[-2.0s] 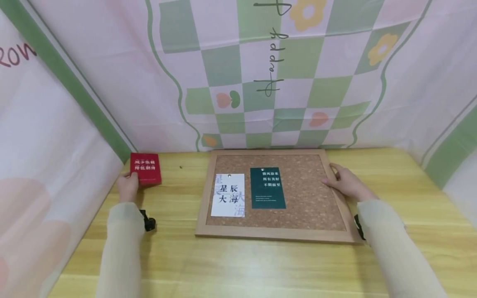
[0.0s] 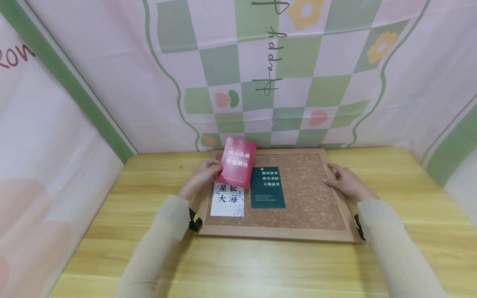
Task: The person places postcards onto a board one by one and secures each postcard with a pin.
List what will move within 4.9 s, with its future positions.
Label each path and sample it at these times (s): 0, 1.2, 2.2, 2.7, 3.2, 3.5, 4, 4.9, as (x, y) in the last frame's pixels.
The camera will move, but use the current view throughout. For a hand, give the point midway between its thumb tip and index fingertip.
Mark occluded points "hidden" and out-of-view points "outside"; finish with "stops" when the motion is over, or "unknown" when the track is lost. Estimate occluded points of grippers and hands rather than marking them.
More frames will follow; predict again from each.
red postcard with white text: (236, 162) (282, 170) (298, 182) (301, 182) (305, 183) stops
left hand: (232, 167) (279, 175) (296, 183) (298, 185) (301, 185) (301, 186) (303, 186) (292, 175)

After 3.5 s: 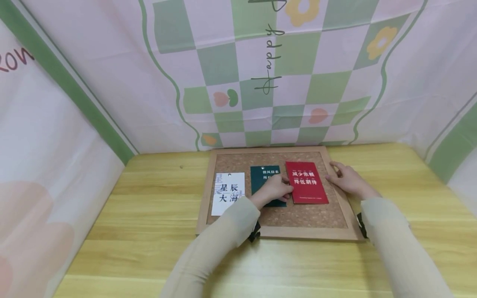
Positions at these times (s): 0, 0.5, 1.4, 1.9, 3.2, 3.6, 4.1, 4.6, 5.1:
left hand: (302, 184) (304, 185) (293, 174) (269, 158) (192, 156) (188, 164) (189, 168) (190, 168) (194, 170)
right hand: (338, 168) (338, 169) (327, 171) (321, 175) (319, 178) stops

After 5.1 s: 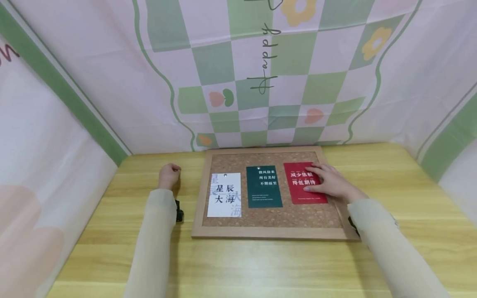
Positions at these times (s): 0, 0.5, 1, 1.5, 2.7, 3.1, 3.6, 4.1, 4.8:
small metal pin: hidden hidden hidden hidden (275, 159) (282, 161) (288, 164) (292, 165) hidden
left hand: (189, 170) (192, 167) (207, 158) (232, 152) (285, 158) (292, 159) (296, 159) (299, 160) (309, 166)

